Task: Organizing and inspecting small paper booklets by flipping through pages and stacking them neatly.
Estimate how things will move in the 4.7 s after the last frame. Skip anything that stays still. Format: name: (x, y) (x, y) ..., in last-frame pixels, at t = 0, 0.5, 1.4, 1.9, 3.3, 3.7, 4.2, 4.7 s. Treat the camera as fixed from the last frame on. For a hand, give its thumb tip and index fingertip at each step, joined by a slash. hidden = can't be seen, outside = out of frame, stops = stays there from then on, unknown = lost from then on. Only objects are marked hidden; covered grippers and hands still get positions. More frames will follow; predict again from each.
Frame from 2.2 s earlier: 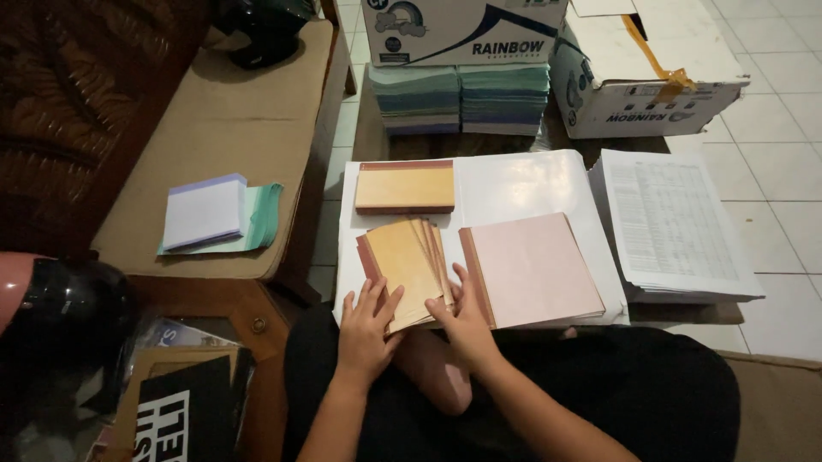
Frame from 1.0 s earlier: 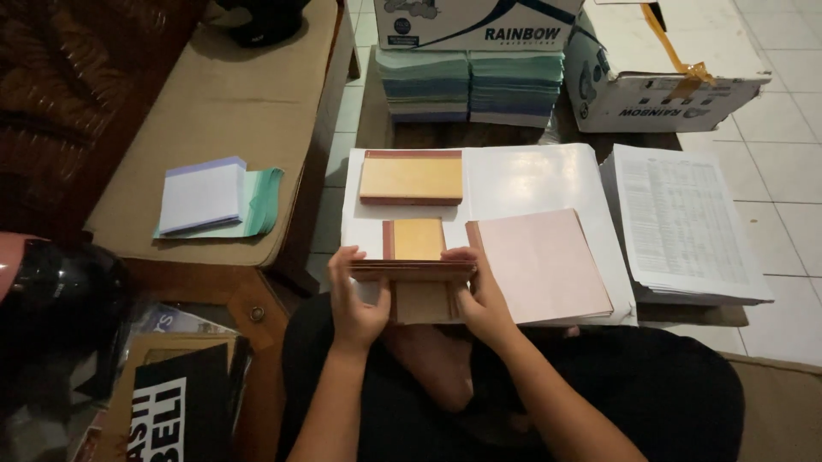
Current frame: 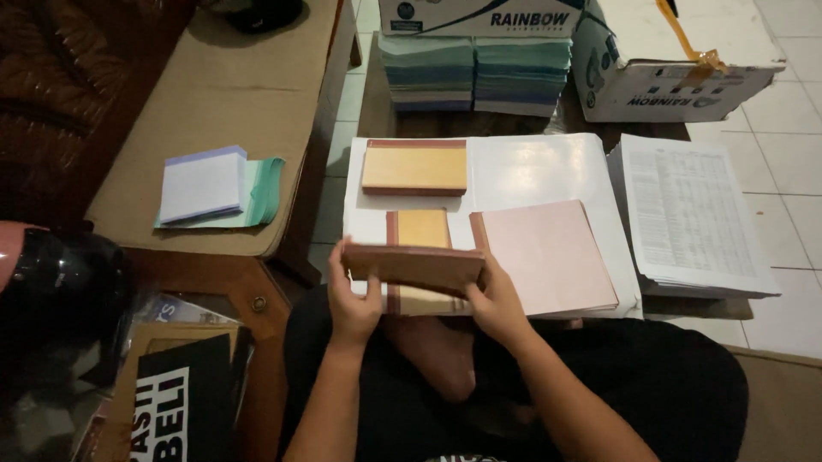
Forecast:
bunch of yellow booklets with brown spines: (414, 268) (461, 241) (441, 289) (439, 303) (412, 256) (419, 256) (408, 261) (416, 271)
thin bunch of yellow booklets with brown spines: (420, 237) (425, 277) (410, 250) (403, 256) hidden hidden hidden hidden
left hand: (374, 269)/(349, 237) (425, 318)/(416, 292) (435, 343)/(425, 332) (428, 348)/(421, 357) (380, 266)/(372, 243) (387, 265)/(358, 226) (378, 270)/(375, 241) (405, 273)/(409, 243)
right hand: (471, 285)/(464, 243) (504, 270)/(510, 250) (461, 334)/(444, 315) (470, 336)/(440, 333) (457, 276)/(458, 230) (455, 275)/(460, 238) (448, 270)/(424, 239) (447, 270)/(428, 260)

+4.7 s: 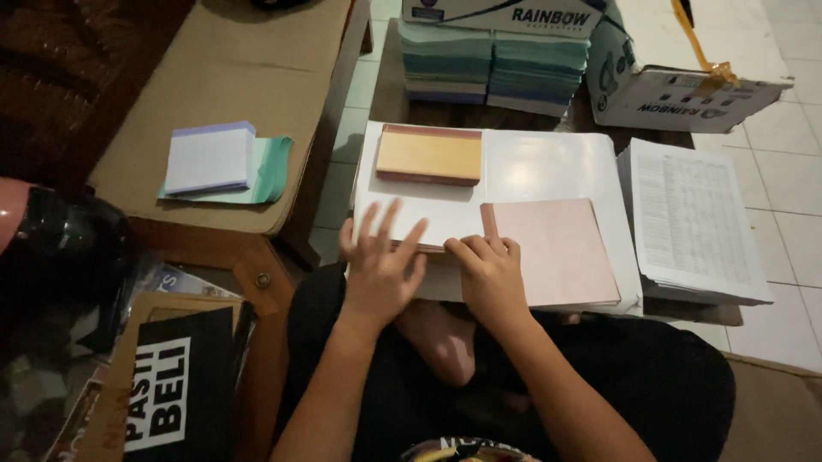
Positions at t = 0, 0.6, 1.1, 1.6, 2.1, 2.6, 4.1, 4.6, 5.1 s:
bunch of yellow booklets with brown spines: (430, 253) (418, 227) (445, 138) (429, 147) hidden hidden hidden hidden hidden
thick stack of yellow booklets: (429, 154) (429, 154) (429, 154) (429, 154) (392, 145) (411, 186) (422, 202) (432, 145) (441, 145)
left hand: (420, 254)/(426, 224) (407, 249)/(395, 232) (362, 127)/(358, 128) (363, 137)/(372, 148) (364, 160)/(344, 155) (390, 225)/(373, 163) (394, 225)/(382, 185) (412, 143)/(384, 148) (429, 141)/(426, 123)
right hand: (460, 254)/(442, 243) (466, 271)/(483, 252) (486, 140)/(488, 130) (469, 152)/(480, 148) (432, 158)/(447, 145) (458, 213)/(468, 165) (476, 225)/(467, 180) (473, 153)/(477, 154) (467, 151)/(494, 135)

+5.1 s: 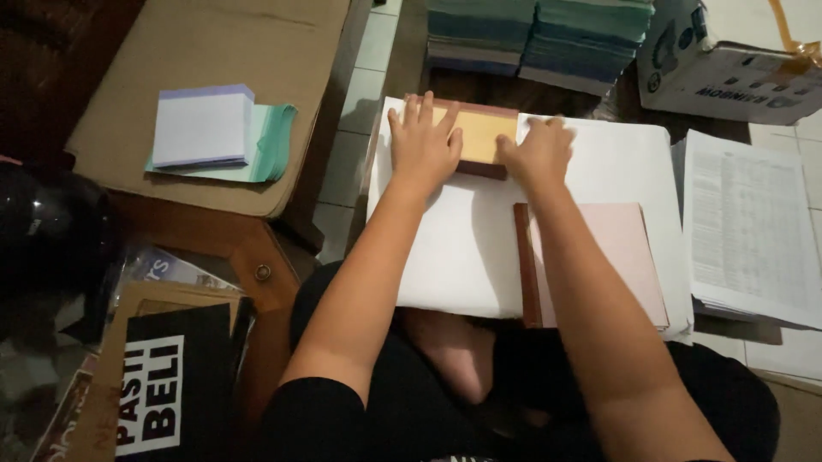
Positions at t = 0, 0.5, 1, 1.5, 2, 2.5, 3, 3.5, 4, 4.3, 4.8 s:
pink and yellow paper booklet: (604, 257) (604, 257) (604, 257) (604, 257) (613, 276) (611, 278) (597, 275) (574, 275) (576, 269) (568, 271) (569, 272)
left hand: (458, 131)/(455, 108) (458, 130)/(454, 105) (565, 284)/(559, 239) (582, 304)/(566, 250) (584, 285)/(587, 255) (619, 302)/(617, 261) (598, 255)/(594, 223) (601, 283)/(604, 250) (603, 251)/(613, 214) (598, 255)/(607, 222) (603, 276)/(620, 247)
right hand: (498, 142)/(530, 125) (477, 143)/(494, 112) (632, 264)/(645, 252) (627, 291)/(675, 269) (666, 308)/(696, 278) (641, 308)/(676, 272) (616, 306)/(610, 268) (602, 293)/(596, 251) (618, 332)/(613, 285) (600, 271)/(598, 230) (609, 284)/(616, 248)

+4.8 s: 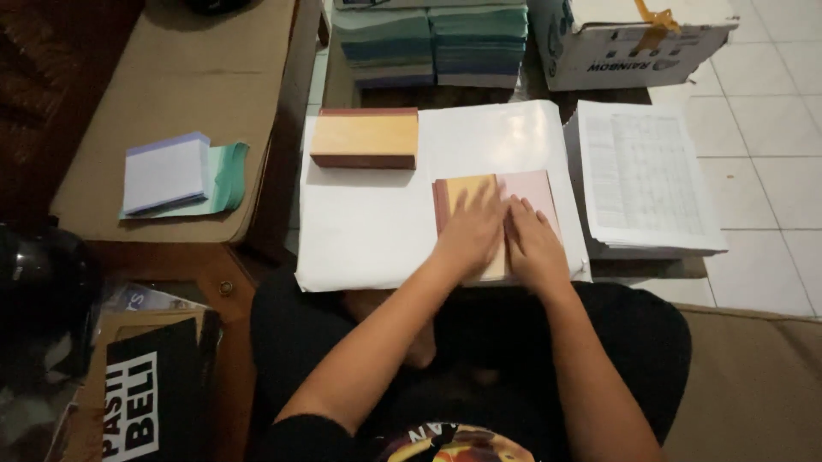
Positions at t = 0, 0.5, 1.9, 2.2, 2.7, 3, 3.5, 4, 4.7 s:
pink and yellow paper booklet: (470, 228) (388, 238) (375, 235) stops
pink and yellow paper booklet: hidden (503, 227) (505, 220) (507, 222) (482, 222) (470, 228) (473, 230) stops
left hand: (500, 227)/(510, 199) (414, 289)/(426, 241) (499, 217)/(505, 214) (508, 224)/(504, 220) (470, 229)/(450, 167) (491, 232)/(504, 203) (492, 207)/(491, 177) (487, 203)/(485, 174) (499, 197)/(502, 174)
right hand: (509, 234)/(510, 202) (518, 236)/(510, 207) (518, 237)/(512, 229) (522, 236)/(513, 230) (503, 244)/(500, 215) (508, 253)/(496, 218) (514, 237)/(499, 204) (517, 266)/(508, 229) (516, 261)/(509, 224)

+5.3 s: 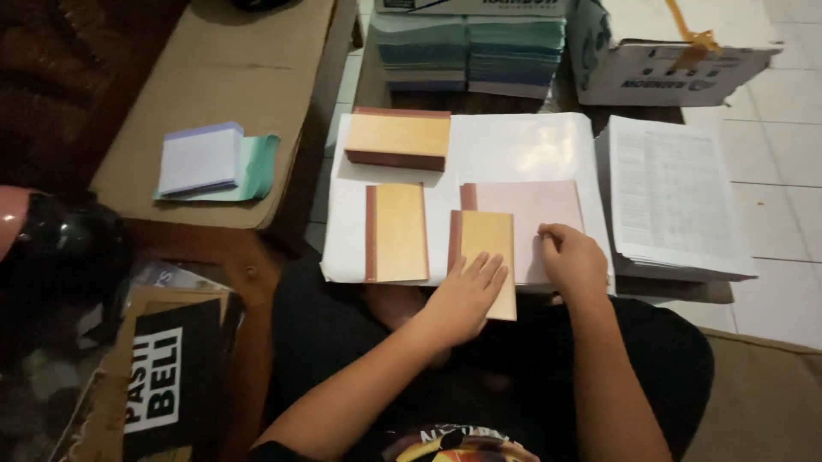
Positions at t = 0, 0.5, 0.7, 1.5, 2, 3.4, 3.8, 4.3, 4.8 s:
pink and yellow paper booklet: (482, 259) (392, 226) (394, 223) (401, 227) stops
pink and yellow paper booklet: (529, 225) (529, 225) (529, 225) (529, 225) (540, 225) (489, 230) (487, 230) (492, 233) (494, 234)
left hand: (480, 316)/(505, 267) (396, 258)/(415, 222) (410, 269)/(420, 227) (533, 245)/(527, 208) (535, 245)/(526, 212) (506, 230)/(502, 198) (510, 221)/(505, 190) (520, 198)/(524, 176) (515, 196)/(521, 173)
right hand: (542, 241)/(535, 236) (546, 244)/(540, 240) (544, 242)/(538, 237) (552, 241)/(550, 235) (578, 229)/(567, 220) (524, 265)/(516, 227) (522, 226)/(513, 192) (530, 252)/(522, 214) (531, 269)/(529, 230)

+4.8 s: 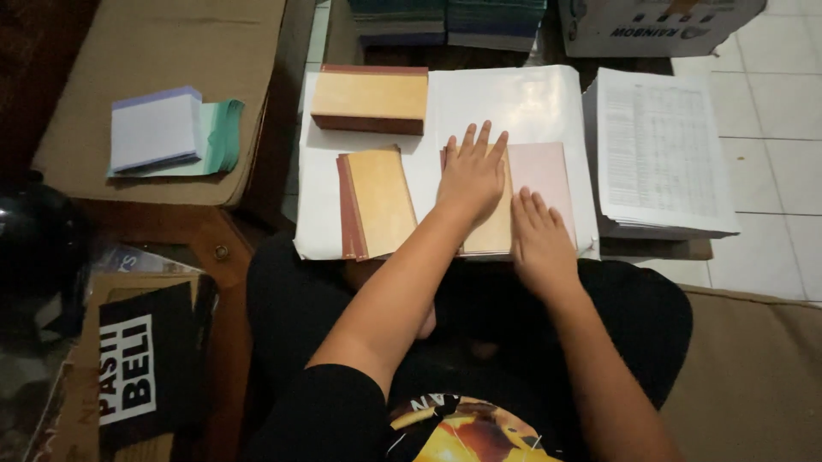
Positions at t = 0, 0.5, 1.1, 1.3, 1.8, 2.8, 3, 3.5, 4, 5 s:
pink and yellow paper booklet: (479, 204) (483, 209) (477, 205) (473, 203) (470, 212) (381, 204) stops
left hand: (500, 162)/(505, 137) (521, 167)/(511, 139) (514, 179)/(517, 146) (509, 196)/(517, 168) (479, 264)/(496, 240) (393, 259)/(396, 225) (476, 243)/(489, 212) (519, 215)/(518, 173) (518, 213)/(508, 173) (505, 187)/(504, 194)
right hand: (519, 238)/(515, 197) (517, 202)/(525, 173) (521, 203)/(530, 172) (521, 202)/(530, 172) (515, 199)/(532, 175) (506, 199)/(530, 177) (510, 206)/(529, 179) (528, 209)/(540, 180) (554, 210)/(577, 188) (516, 216)/(510, 200)

